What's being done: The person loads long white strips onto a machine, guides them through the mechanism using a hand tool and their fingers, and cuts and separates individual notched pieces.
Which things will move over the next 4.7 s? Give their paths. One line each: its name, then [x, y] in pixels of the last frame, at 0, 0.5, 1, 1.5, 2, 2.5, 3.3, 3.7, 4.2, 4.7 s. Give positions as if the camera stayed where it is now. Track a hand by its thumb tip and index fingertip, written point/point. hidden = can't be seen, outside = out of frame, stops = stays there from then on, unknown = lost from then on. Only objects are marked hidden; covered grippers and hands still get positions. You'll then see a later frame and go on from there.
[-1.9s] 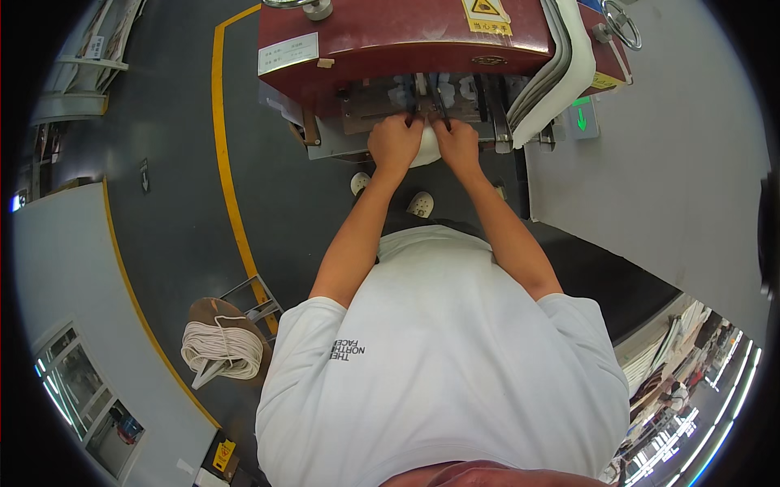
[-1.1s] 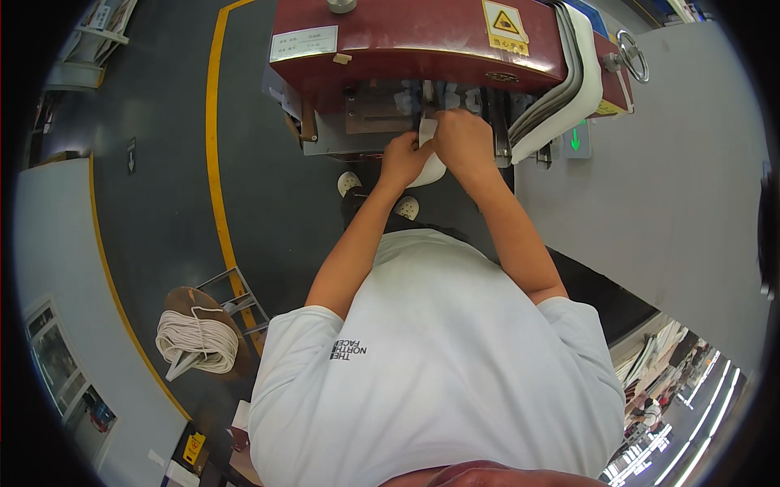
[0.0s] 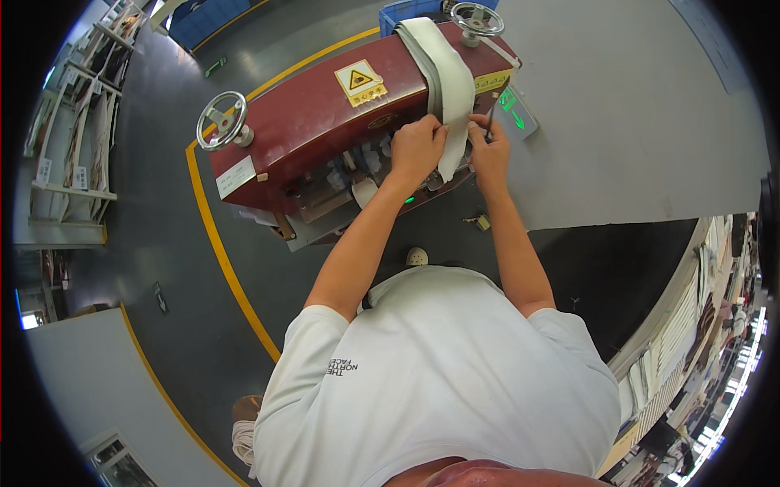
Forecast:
thin hand tool with dark blue handle: [490, 122] [434, 85] [398, 138] [406, 202] [398, 192] [387, 174] [381, 174] [378, 175] [363, 169] hidden
long white notched strip: [455, 85] [398, 139] [363, 135] [382, 228] [378, 216] [374, 211] [369, 210] [370, 210] [365, 206] [369, 214]
left hand: [444, 129]/[435, 132] [400, 211]/[393, 215] [378, 194]/[375, 184] [386, 218]/[386, 217] [366, 192]/[373, 196] [365, 188]/[372, 200] [367, 193]/[366, 204] [365, 189]/[361, 198] [375, 202]/[367, 208] [375, 202]/[368, 207]
right hand: [472, 125]/[473, 120] [414, 95]/[411, 90] [388, 160]/[382, 151] [392, 211]/[396, 214] [385, 198]/[391, 205] [380, 189]/[390, 197] [374, 186]/[389, 192] [374, 184]/[388, 191] [376, 182]/[369, 169] [371, 184]/[372, 181]

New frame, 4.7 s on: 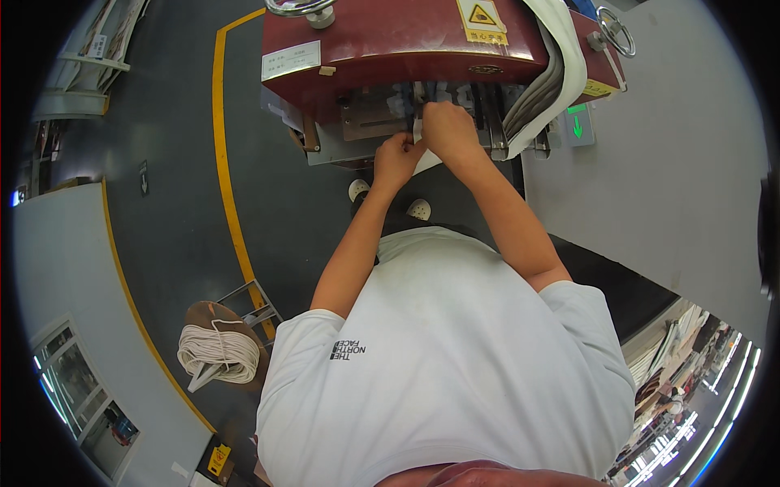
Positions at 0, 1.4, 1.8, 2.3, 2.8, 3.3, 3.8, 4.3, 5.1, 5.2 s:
thin hand tool with dark blue handle: hidden [584, 104] [505, 81] [460, 180] [484, 160] [450, 175] [580, 205] [512, 166] [435, 132] [435, 131]
long white notched strip: [425, 156] [450, 167] hidden hidden hidden hidden hidden hidden hidden hidden
long white notched strip: [570, 67] [538, 67] [463, 107] [420, 162] [445, 199] [432, 197] [549, 266] [444, 174] [427, 166] [426, 165]
long white notched strip: hidden hidden hidden hidden hidden [393, 163] [276, 199] [398, 153] [393, 137] [395, 137]
left hand: [425, 144]/[413, 146] [510, 59]/[507, 59] [420, 174]/[425, 161] [414, 133]/[430, 120] [415, 168]/[457, 189] [399, 165]/[415, 163] [269, 184]/[281, 173] [414, 133]/[414, 141] [412, 135]/[408, 140] [413, 138]/[408, 142]
right hand: [432, 125]/[433, 122] [571, 107]/[564, 98] [482, 90]/[478, 90] [441, 185]/[443, 167] [455, 167]/[468, 165] [433, 197]/[431, 186] [557, 234]/[546, 232] [442, 145]/[431, 149] [427, 141]/[428, 150] [426, 140]/[427, 150]

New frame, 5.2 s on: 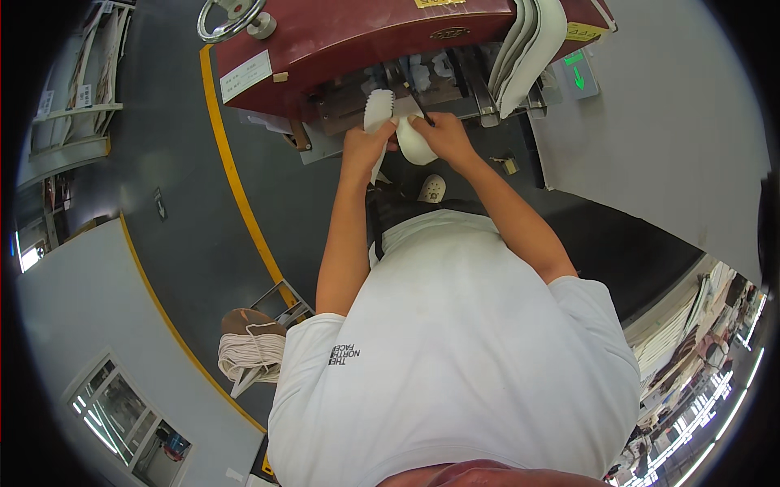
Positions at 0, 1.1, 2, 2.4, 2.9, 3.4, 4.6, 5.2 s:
thin hand tool with dark blue handle: [420, 107] [421, 96] [404, 83] [403, 78] [434, 124] hidden [420, 104] [419, 103]
long white notched strip: [416, 144] [412, 137] [408, 124] [417, 144] [410, 124] [404, 103] hidden hidden
long white notched strip: [378, 122] [386, 114] [392, 132] [376, 138] [410, 146] [421, 159] [419, 144] [411, 138]
left hand: [395, 119]/[394, 124] [401, 121]/[395, 122] [406, 134]/[407, 135] [391, 137]/[392, 137] [412, 158]/[417, 152] [407, 134]/[413, 141] [395, 106]/[399, 118] [397, 109]/[394, 125]
right hand: [412, 118]/[417, 127] [421, 110]/[426, 106] [413, 110]/[416, 104] [413, 97]/[415, 90] [423, 148]/[425, 153] [432, 151]/[433, 163] [424, 120]/[423, 131] [409, 113]/[425, 121]

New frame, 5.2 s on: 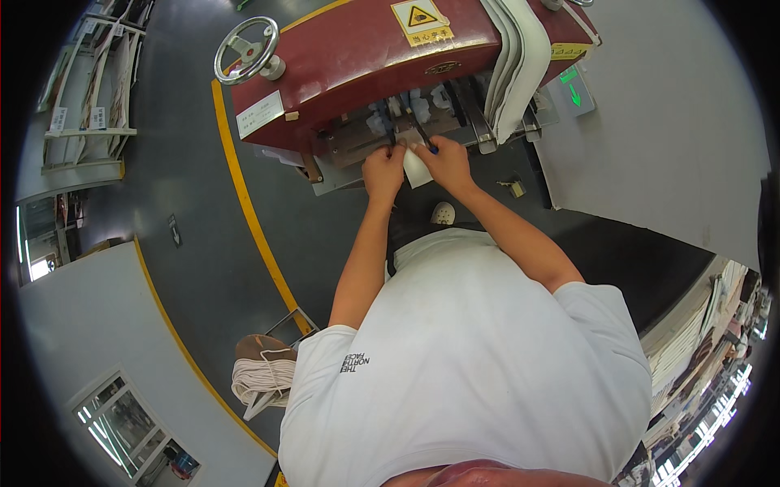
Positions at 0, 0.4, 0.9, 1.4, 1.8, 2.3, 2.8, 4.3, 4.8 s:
thin hand tool with dark blue handle: [423, 134] [418, 123] [411, 112] [403, 106] [562, 93] [549, 102] [595, 7] [414, 138] [425, 127]
long white notched strip: [417, 168] [420, 166] [416, 165] [418, 166] [436, 190] [436, 190] hidden hidden hidden
long white notched strip: hidden hidden hidden [532, 53] [532, 53] [524, 58] [560, 46] [400, 165] [401, 179]
bunch of white notched strips: hidden hidden hidden hidden hidden [517, 59] [554, 47] [391, 155] [393, 167]
left hand: [403, 140]/[401, 156] [405, 137]/[397, 148] [409, 143]/[401, 153] [405, 143]/[400, 155] [454, 127]/[446, 125] [516, 104]/[501, 102] [508, 68]/[505, 55] [433, 199]/[433, 170] [432, 205]/[434, 188]
right hand: [414, 144]/[429, 151] [415, 134]/[429, 139] [419, 139]/[420, 134] [411, 131]/[415, 127] [539, 92]/[540, 87] [536, 107]/[546, 94] [569, 10]/outside [415, 169]/[406, 148] [410, 167]/[414, 154]

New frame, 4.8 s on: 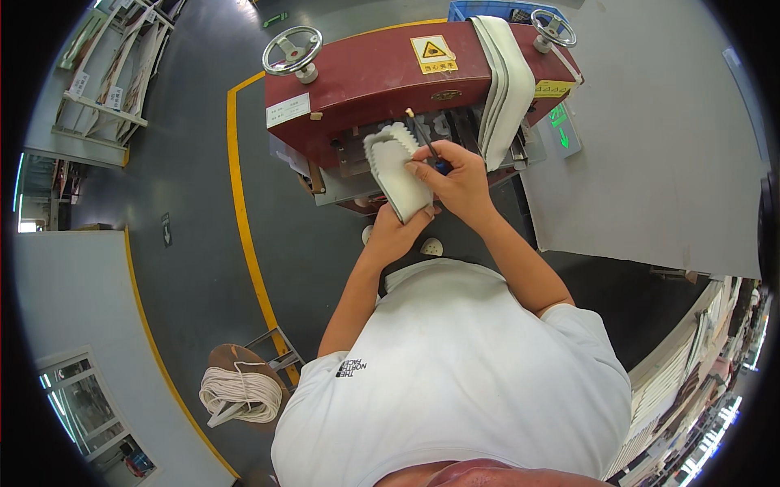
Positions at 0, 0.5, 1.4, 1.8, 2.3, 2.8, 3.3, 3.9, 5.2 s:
thin hand tool with dark blue handle: [427, 141] [432, 179] [611, 168] hidden hidden hidden hidden [428, 163] [418, 142]
long white notched strip: [402, 180] [407, 186] [557, 226] [468, 200] [435, 194] [438, 193] [438, 188] [416, 183] [411, 179]
bunch of white notched strips: [395, 174] [397, 178] [317, 230] [289, 218] [344, 185] [383, 172] [390, 173] [381, 178] [389, 185]
left hand: [426, 213]/[429, 198] [421, 210]/[423, 181] [258, 224]/[262, 212] [285, 240]/[297, 225] [349, 193]/[361, 176] [389, 171]/[404, 169] [395, 168]/[409, 172] [387, 190]/[398, 187] [395, 196]/[407, 193]
right hand: [410, 173]/[415, 164] [419, 190]/[418, 183] [602, 182]/[592, 184] [490, 201]/[480, 202] [438, 175]/[432, 179] [440, 177]/[436, 181] [439, 173]/[434, 177] [420, 169]/[430, 180] [419, 157]/[417, 156]

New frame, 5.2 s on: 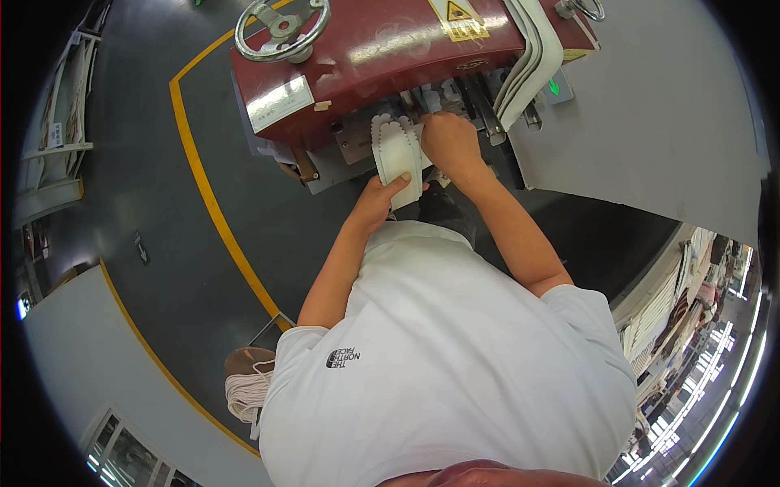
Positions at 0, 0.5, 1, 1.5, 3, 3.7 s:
thin hand tool with dark blue handle: [424, 110] [424, 111] [436, 136] hidden hidden [435, 131]
long white notched strip: hidden [386, 159] [412, 149] [508, 151] [443, 164] [428, 162]
bunch of white notched strips: [397, 161] [382, 155] [376, 157] [283, 201] [392, 151] [395, 146]
left hand: [409, 174]/[416, 167] [399, 171]/[404, 162] [393, 177]/[389, 164] [288, 202]/[276, 174] [406, 159]/[413, 138] [411, 154]/[414, 139]
right hand: [428, 127]/[424, 124] [434, 128]/[434, 119] [420, 150]/[416, 157] [509, 163]/[504, 162] [445, 153]/[443, 161] [429, 142]/[432, 152]

